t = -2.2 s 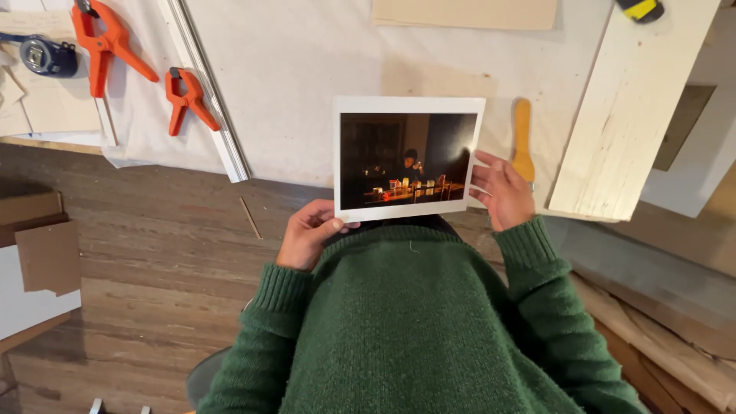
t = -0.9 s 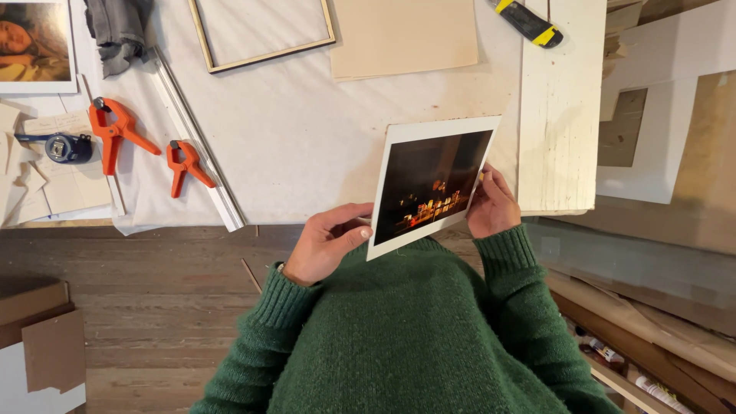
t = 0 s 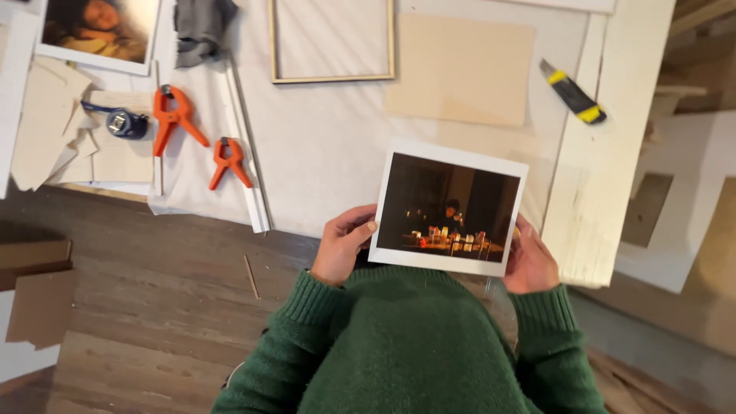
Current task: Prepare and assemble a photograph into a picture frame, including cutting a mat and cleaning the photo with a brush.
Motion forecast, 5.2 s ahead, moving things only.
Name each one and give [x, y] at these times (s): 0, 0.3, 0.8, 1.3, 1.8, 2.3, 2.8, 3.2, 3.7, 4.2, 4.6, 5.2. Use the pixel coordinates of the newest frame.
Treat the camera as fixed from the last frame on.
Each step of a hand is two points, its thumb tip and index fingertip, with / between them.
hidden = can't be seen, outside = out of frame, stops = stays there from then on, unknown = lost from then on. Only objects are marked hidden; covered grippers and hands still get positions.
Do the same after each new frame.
photo of a person at a candlelit table: [447, 209] [421, 188] outside outside outside stops
left hand: [373, 225]/[381, 209] [343, 214]/[349, 196] [313, 65]/[300, 25] outside outside outside outside [158, 51]/[116, 50] [234, 91]/[197, 85] [366, 142]/[360, 124] [377, 149]/[370, 129] [378, 153]/[371, 133]
right hand: [526, 226]/[505, 206] [528, 197]/[481, 185] [445, 206]/[416, 228] [425, 222]/[406, 254] [426, 205]/[409, 242] [426, 190]/[410, 232] [424, 181]/[408, 224] [423, 181]/[406, 220] [419, 179]/[402, 213] [493, 147]/[470, 164] [665, 17]/[659, 21] outside

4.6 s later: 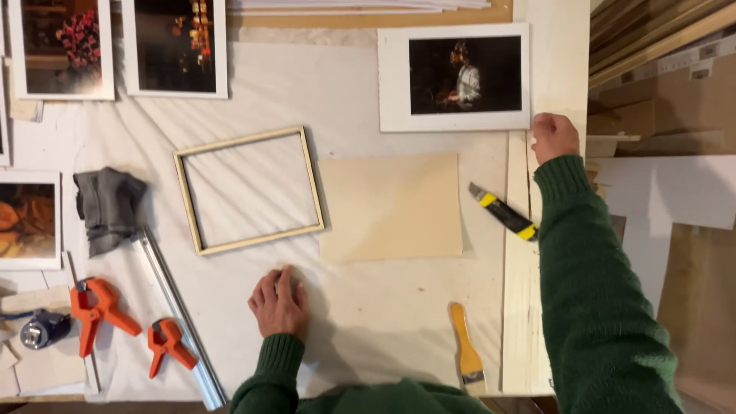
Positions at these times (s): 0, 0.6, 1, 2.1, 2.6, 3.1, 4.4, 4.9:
photo of a person in a white shirt: [455, 77] [458, 71] [461, 65] [380, 329] [339, 330] [345, 334] [493, 388] [498, 393]
flat brush with wooden handle: [467, 351] [467, 351] [467, 351] hidden [463, 324] [465, 320] outside outside
left hand: [300, 285]/[289, 267] [305, 284]/[294, 266] [303, 284]/[292, 266] [246, 316]/[280, 299] [236, 359]/[252, 337] [249, 358]/[264, 336] [429, 383]/[438, 359] [434, 391]/[444, 365]
right hand: [539, 119]/[536, 120] [550, 88]/[531, 94] [568, 89]/[538, 83] [502, 357]/[459, 331] [475, 355]/[455, 339] [469, 338]/[479, 331] outside/[557, 402] outside/[555, 403]

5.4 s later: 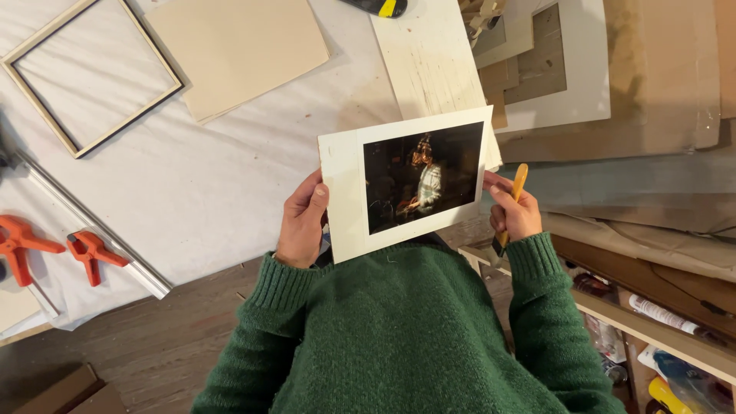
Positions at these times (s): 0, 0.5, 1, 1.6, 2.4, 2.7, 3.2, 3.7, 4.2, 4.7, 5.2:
photo of a person in a white shirt: [411, 181] [402, 161] [397, 158] [392, 153] [393, 155] [416, 157] [391, 183] [400, 133] [389, 122] [395, 123] [387, 128]
flat brush with wooden handle: [511, 207] [517, 190] [521, 188] [627, 158] [633, 139] [513, 78] [487, 142] [514, 132] [572, 189] [477, 220] [608, 158]
left hand: [321, 186]/[333, 164] [301, 170]/[311, 153] [302, 174]/[303, 150] [300, 178]/[309, 156] [293, 169]/[303, 146] [305, 122]/[322, 106] [258, 104]/[312, 96] [359, 205]/[360, 157] [352, 185]/[347, 143] [356, 186]/[351, 142] [350, 191]/[345, 146]
right hand: [495, 189]/[485, 176] [502, 168]/[492, 160] [509, 163]/[495, 155] [699, 154]/[626, 159] [649, 128]/[637, 114] [495, 86]/[473, 78] [464, 152]/[452, 152] [491, 127]/[475, 120] [616, 189]/[573, 183] [492, 212]/[472, 208] [629, 172]/[611, 166]

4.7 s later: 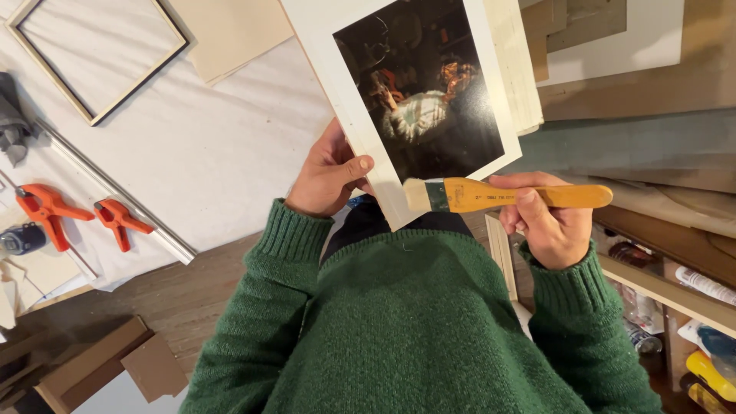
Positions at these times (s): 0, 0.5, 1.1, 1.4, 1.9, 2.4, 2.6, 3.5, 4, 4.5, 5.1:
photo of a person in a white shirt: [414, 83] [404, 90] [416, 98] [419, 100] [424, 104] [430, 108] [429, 110] [434, 101] [430, 107] [427, 111] [434, 111]
flat brush with wooden handle: [506, 195] [674, 120] [538, 177] [620, 117] [510, 168] [540, 117] [582, 112] [500, 114] [686, 29] [650, 55] [592, 94]
left hand: [369, 157]/[365, 107] [362, 162]/[357, 111] [371, 180]/[370, 128] [373, 186]/[372, 131] [381, 199]/[386, 146] [383, 204]/[387, 150] [381, 205]/[385, 152] [387, 203]/[393, 151] [383, 207]/[390, 161] [383, 208]/[388, 160] [386, 207]/[394, 156]
right hand: [524, 186]/[500, 181] [702, 137]/[678, 130] [584, 166]/[566, 168] [631, 128]/[604, 121] [586, 161]/[560, 166] [596, 123]/[573, 125] [648, 114]/[619, 106] [557, 116]/[507, 111] [727, 59]/[693, 46] [690, 79]/[646, 70] [667, 110]/[618, 100]

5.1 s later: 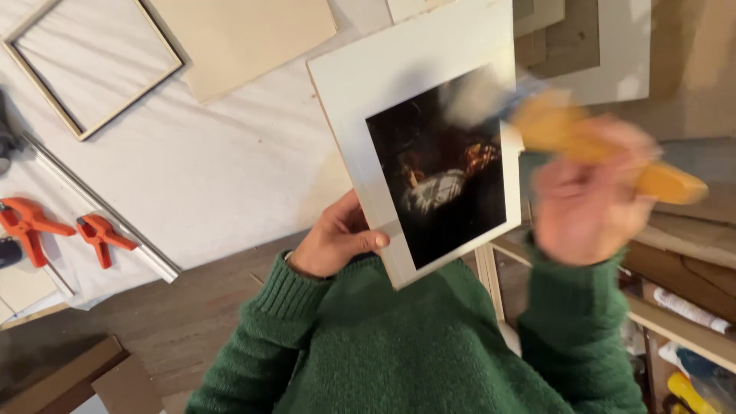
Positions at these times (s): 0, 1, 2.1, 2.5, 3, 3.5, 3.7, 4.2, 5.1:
photo of a person in a white shirt: [428, 147] [397, 120] [389, 111] [383, 112] [378, 111] [363, 123] [375, 113] [388, 107] [386, 114]
flat brush with wooden handle: [575, 138] [528, 198] [527, 233] [730, 175] [617, 177] [657, 168] [657, 164] [621, 205] [554, 209]
left hand: [381, 239]/[389, 188] [362, 219]/[362, 168] [350, 211]/[348, 162] [347, 210]/[343, 162] [343, 208]/[340, 160] [337, 185]/[334, 147] [345, 172]/[344, 138] [356, 163]/[345, 126] [319, 143]/[326, 125]
right hand: [644, 157]/[599, 144] [581, 199]/[552, 195] [587, 231]/[549, 229] outside/[708, 223] [655, 192]/[620, 185] [707, 185]/[662, 178] [709, 178]/[662, 170] [668, 186]/[631, 194] [549, 180]/[535, 194]

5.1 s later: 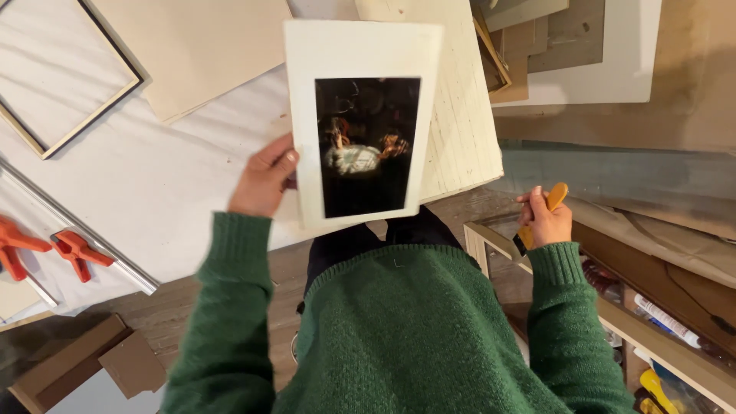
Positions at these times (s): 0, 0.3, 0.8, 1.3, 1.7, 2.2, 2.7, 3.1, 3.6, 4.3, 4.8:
photo of a person in a white shirt: [362, 129] [353, 141] [354, 150] [354, 150] [357, 157] [361, 155] [368, 153] [390, 144] [405, 138] [406, 120] [406, 120]
flat brush with wooden handle: [541, 216] [522, 231] [492, 249] [496, 206] [497, 204] [491, 201] [492, 200] [504, 201] [517, 197] [303, 175] [245, 155]
left hand: [295, 154]/[304, 133] [292, 109]/[310, 99] [281, 80]/[289, 77] [272, 198]/[277, 188] [283, 201]/[290, 188] [283, 199]/[288, 186] [287, 198]/[290, 183] [306, 192]/[309, 174] [319, 188]/[324, 171] [196, 177]/[204, 204] [117, 188]/[136, 194]
right hand: [537, 186]/[522, 199] [520, 201]/[507, 212] [496, 218]/[480, 227] [478, 184]/[485, 174] [474, 182]/[477, 177] [469, 182]/[472, 175] [470, 178]/[474, 171] [495, 173]/[496, 164] [511, 166]/[509, 158] [297, 160]/[302, 168] [282, 2]/outside

